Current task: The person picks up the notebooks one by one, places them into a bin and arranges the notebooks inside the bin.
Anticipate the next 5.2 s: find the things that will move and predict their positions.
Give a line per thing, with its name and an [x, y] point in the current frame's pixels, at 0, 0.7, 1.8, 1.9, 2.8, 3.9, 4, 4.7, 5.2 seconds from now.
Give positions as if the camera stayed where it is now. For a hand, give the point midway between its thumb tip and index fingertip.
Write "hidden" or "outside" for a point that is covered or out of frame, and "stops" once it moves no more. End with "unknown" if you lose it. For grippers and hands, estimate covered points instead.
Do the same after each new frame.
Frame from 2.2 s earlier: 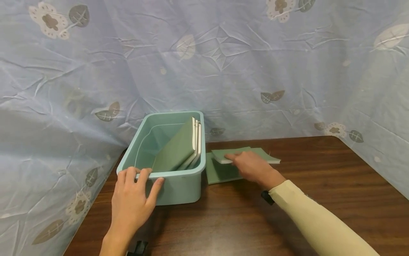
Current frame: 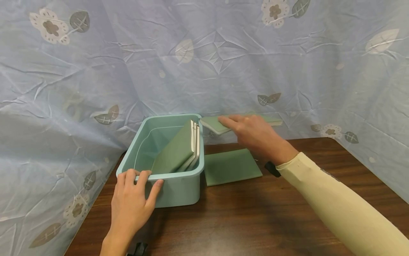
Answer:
green notebook: [242, 123] [231, 127] [201, 133] [200, 134] [200, 136] [190, 139] [184, 141] [165, 151] [165, 151]
right hand: [222, 123] [211, 127] [183, 142] [183, 144] [180, 155] [170, 160] [169, 161] [177, 154] [188, 150]

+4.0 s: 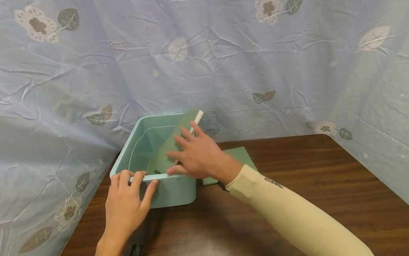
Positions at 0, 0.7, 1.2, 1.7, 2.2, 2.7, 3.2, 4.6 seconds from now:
green notebook: [178, 141] [160, 151] stops
right hand: [164, 161] [172, 154] [182, 149] [199, 150] [209, 156] [211, 162] [212, 168] [210, 170]

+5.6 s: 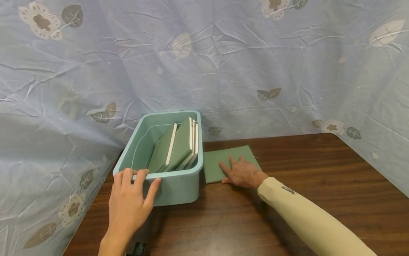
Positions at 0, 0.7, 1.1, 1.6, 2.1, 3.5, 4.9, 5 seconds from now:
green notebook: [231, 164] [231, 163] [230, 161] [231, 160] [231, 160] [233, 150] [236, 132] [235, 130]
right hand: [214, 169] [213, 171] [212, 169] [211, 169] [211, 166] [215, 137] [217, 112] [218, 110]

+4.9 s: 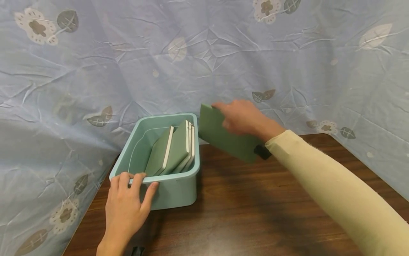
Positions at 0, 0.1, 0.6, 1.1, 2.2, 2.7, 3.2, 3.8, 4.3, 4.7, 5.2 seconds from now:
green notebook: [230, 134] [230, 132] [226, 125] [216, 118] [188, 121] [186, 122] [185, 124] [166, 147] [162, 150] stops
right hand: [212, 114] [213, 112] [210, 104] [202, 99] [167, 116] [168, 123] [169, 128] [164, 141] [175, 140] [179, 140] [194, 139]

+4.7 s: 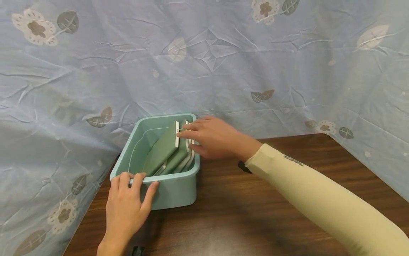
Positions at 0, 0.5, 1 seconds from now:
right hand: [179, 141] [193, 140] [224, 139]

